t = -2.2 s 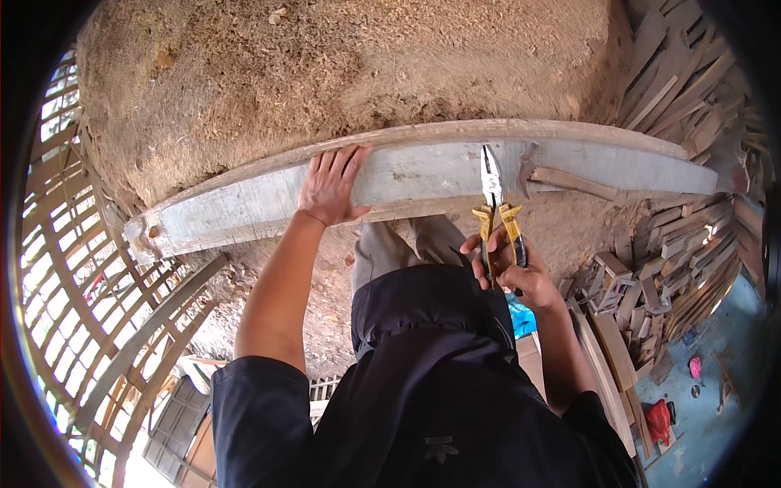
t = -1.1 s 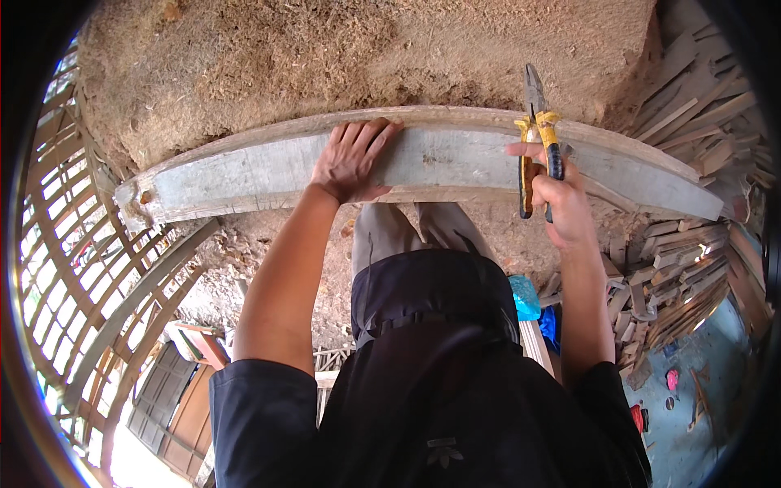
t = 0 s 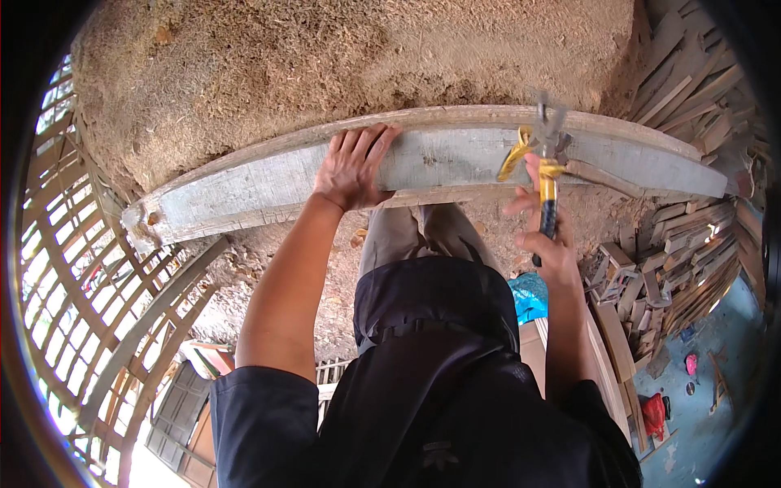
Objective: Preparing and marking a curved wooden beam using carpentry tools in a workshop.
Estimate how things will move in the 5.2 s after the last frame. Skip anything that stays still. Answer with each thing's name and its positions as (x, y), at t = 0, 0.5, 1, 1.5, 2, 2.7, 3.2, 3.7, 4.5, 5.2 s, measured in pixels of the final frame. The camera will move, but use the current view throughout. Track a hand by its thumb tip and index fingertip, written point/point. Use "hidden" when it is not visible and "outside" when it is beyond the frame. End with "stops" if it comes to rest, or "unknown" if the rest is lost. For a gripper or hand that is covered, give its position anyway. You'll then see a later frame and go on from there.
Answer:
yellow and black pliers: (539, 159) (596, 230) (488, 232) (473, 212) (463, 198) (463, 194) (475, 207) (461, 193) (447, 189) (448, 184)
left hand: (393, 192)/(395, 126) (393, 185)/(397, 120) (396, 183)/(401, 120) (402, 180)/(409, 119) (405, 187)/(412, 122) (405, 187)/(412, 122) (402, 188)/(409, 123) (405, 184)/(412, 121) (408, 187)/(415, 122) (410, 189)/(416, 122)
right hand: (521, 241)/(513, 206) (536, 357)/(543, 343) (486, 293)/(467, 262) (494, 263)/(467, 236) (499, 240)/(463, 224) (506, 231)/(480, 209) (517, 260)/(474, 234) (507, 225)/(466, 215) (486, 212)/(451, 214) (471, 201)/(455, 198)

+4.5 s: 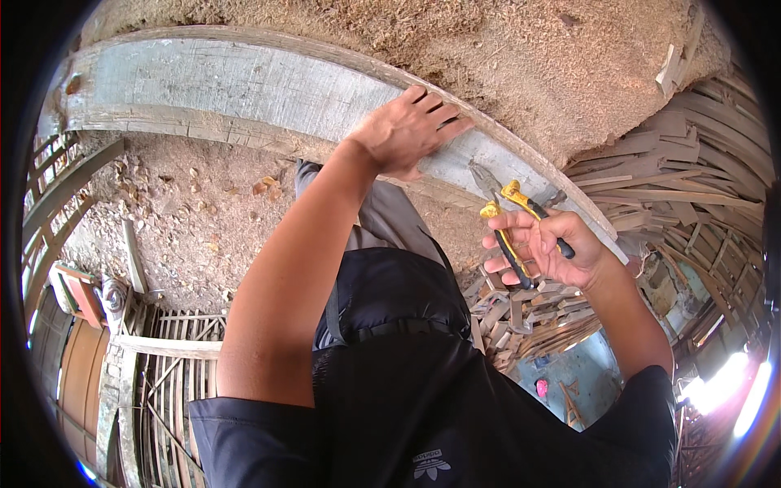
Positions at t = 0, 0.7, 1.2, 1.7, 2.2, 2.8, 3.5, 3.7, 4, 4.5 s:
yellow and black pliers: (504, 205) (508, 202) (509, 216) (500, 224) (502, 216) (506, 204) (497, 222) (489, 228) (499, 224) (502, 216)
right hand: (543, 243)/(489, 225) (530, 229)/(503, 214) (536, 265)/(496, 221) (506, 270)/(488, 247) (531, 267)/(493, 237) (536, 244)/(508, 219) (521, 270)/(499, 242) (498, 275)/(476, 246) (521, 277)/(484, 239) (536, 266)/(494, 234)

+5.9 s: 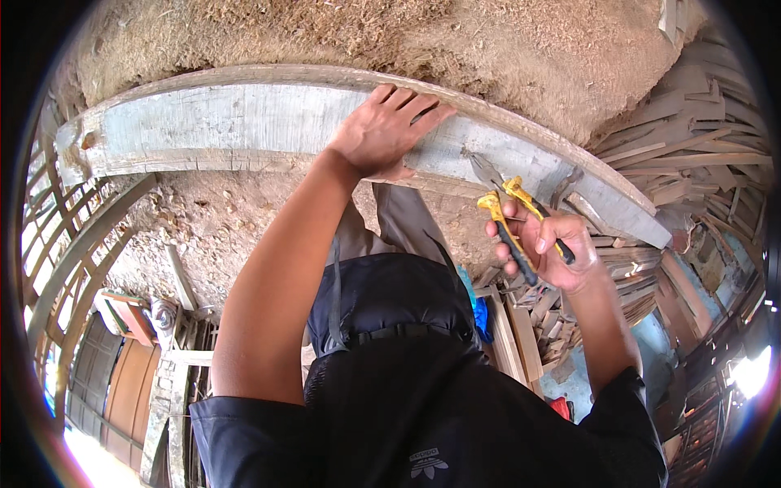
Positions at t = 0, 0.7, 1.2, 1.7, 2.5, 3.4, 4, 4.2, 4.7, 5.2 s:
yellow and black pliers: (504, 200) (467, 191) (464, 184) (465, 184) (467, 187) (461, 178) (442, 183) (438, 182) (442, 184) (547, 263)
left hand: (406, 167)/(454, 105) (406, 166)/(449, 108) (405, 157)/(445, 99) (405, 156)/(445, 97) (405, 159)/(447, 101) (408, 161)/(445, 96) (401, 162)/(425, 96) (401, 163)/(423, 95) (397, 166)/(419, 94) (402, 161)/(419, 88)
right hand: (544, 247)/(506, 209) (455, 222)/(476, 200) (456, 211)/(468, 198) (448, 217)/(466, 196) (449, 222)/(467, 200) (440, 210)/(461, 195) (427, 216)/(474, 192) (422, 219)/(468, 191) (429, 218)/(465, 202) (519, 302)/(553, 290)

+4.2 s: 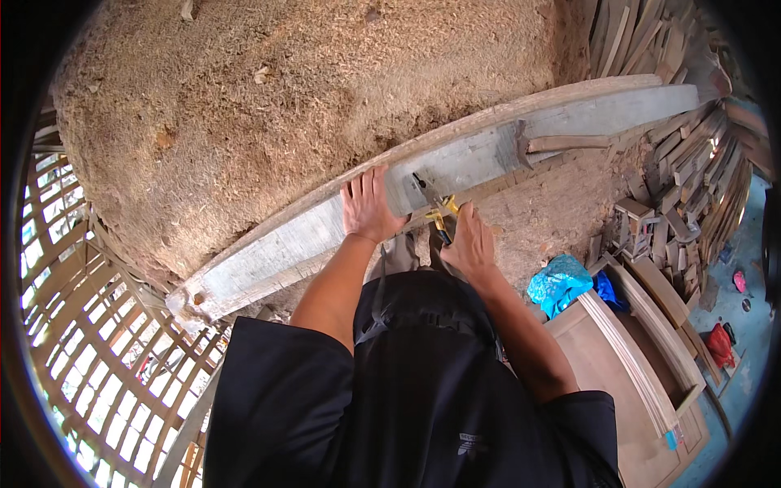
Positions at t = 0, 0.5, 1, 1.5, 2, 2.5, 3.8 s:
yellow and black pliers: (442, 210) (441, 210) (514, 224) (483, 266) (490, 271) (496, 273) (489, 261)
right hand: (448, 243)/(468, 201) (448, 241)/(467, 212) (514, 270)/(536, 243) (486, 305)/(488, 270) (493, 311)/(482, 280) (505, 324)/(491, 292) (494, 303)/(472, 274)

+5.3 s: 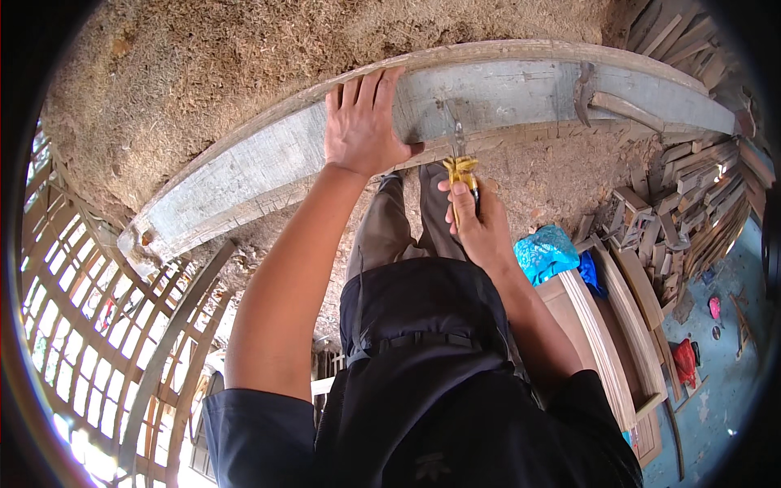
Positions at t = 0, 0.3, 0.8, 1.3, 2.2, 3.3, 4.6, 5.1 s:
yellow and black pliers: (460, 168) (456, 172) (470, 165) (534, 211) (508, 239) (549, 227) (678, 104) (678, 104)
claw hammer with wooden handle: (615, 106) (615, 106) (615, 106) (615, 106) (615, 106) (615, 106) (615, 106) (631, 153)
left hand: (417, 141)/(399, 67) (417, 139)/(397, 68) (417, 137)/(396, 66) (438, 136)/(409, 62) (307, 189)/(247, 175) (380, 187)/(314, 155) (422, 204)/(385, 171) (448, 214)/(407, 186)
right hand: (460, 182)/(448, 189) (457, 185)/(451, 192) (479, 175)/(460, 186) (533, 220)/(516, 217) (510, 247)/(499, 248) (532, 246)/(546, 245) (637, 119)/(642, 96) (628, 158)/(630, 140)

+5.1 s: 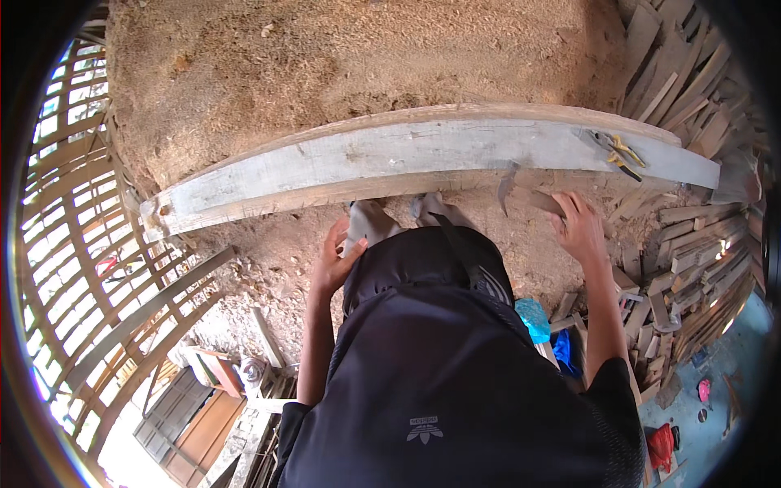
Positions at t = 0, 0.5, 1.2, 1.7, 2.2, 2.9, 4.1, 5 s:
yellow and black pliers: (617, 151) (617, 151) (617, 151) (617, 151) (617, 151) (617, 151) (617, 151) (545, 178)
claw hammer with wooden handle: (539, 200) (535, 196) (513, 194) (503, 193) (517, 215) (385, 161) (362, 157) (362, 157)
left hand: (365, 242)/(346, 218) (373, 244)/(354, 218) (365, 263)/(345, 240) (364, 265)/(347, 241) (366, 232)/(352, 206) (384, 252)/(378, 227) (401, 193)/(384, 138) (388, 173)/(388, 118)
right hand: (554, 211)/(557, 194) (540, 205)/(522, 201) (521, 198)/(502, 200) (515, 196)/(498, 199) (520, 223)/(500, 226) (393, 175)/(389, 151) (623, 169)/(634, 143) (554, 188)/(534, 195)

